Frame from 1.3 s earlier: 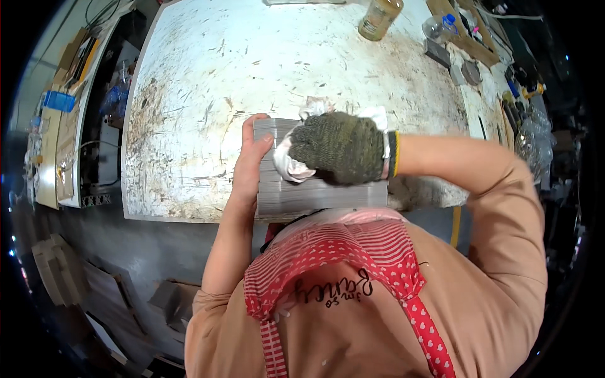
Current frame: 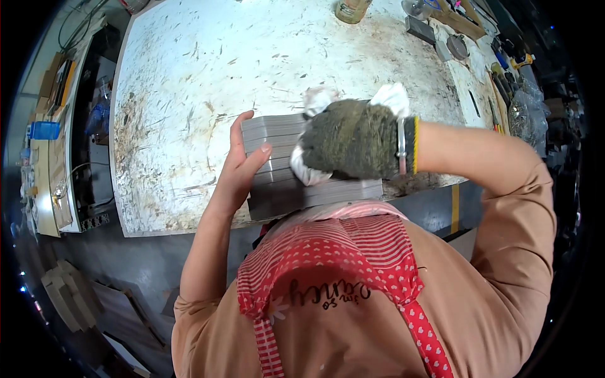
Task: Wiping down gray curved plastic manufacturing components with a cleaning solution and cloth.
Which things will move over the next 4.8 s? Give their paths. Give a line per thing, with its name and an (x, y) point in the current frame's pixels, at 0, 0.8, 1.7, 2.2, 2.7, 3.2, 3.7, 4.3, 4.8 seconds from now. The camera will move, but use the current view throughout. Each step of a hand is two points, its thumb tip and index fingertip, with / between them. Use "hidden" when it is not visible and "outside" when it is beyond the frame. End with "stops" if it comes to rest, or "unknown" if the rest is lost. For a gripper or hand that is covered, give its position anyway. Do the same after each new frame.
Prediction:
stack of gray curved plastic panels: (310, 166) (311, 165) (304, 162) (322, 161) (310, 158) (318, 160) (312, 160) (301, 168) (334, 173)
stained white cleaning cloth: (326, 132) (338, 133) (340, 147) (424, 99) (381, 82) stops
left hand: (267, 145)/(253, 112) (272, 147)/(260, 117) (266, 141)/(264, 119) (261, 138)/(255, 116) (219, 156)/(218, 140) (273, 162)/(265, 111) (278, 164)/(268, 114) (238, 162)/(252, 154) (277, 163)/(295, 152)
right hand: (329, 162)/(313, 153) (334, 167)/(334, 144) (321, 171)/(314, 149) (420, 80)/(420, 67) (365, 115)/(356, 100) (350, 129)/(346, 108) (348, 135)/(342, 123) (347, 159)/(340, 142) (384, 154)/(378, 135)

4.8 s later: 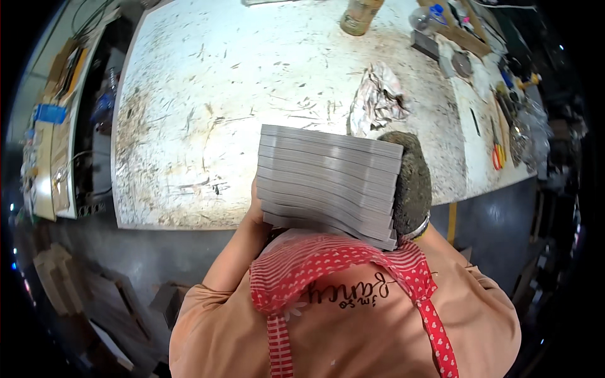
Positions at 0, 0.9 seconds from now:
stack of gray curved plastic panels: (326, 182) (260, 176)
left hand: (272, 168)/(291, 158) (201, 140)/(237, 122)
right hand: (377, 167)/(373, 148) (380, 105)/(367, 86)

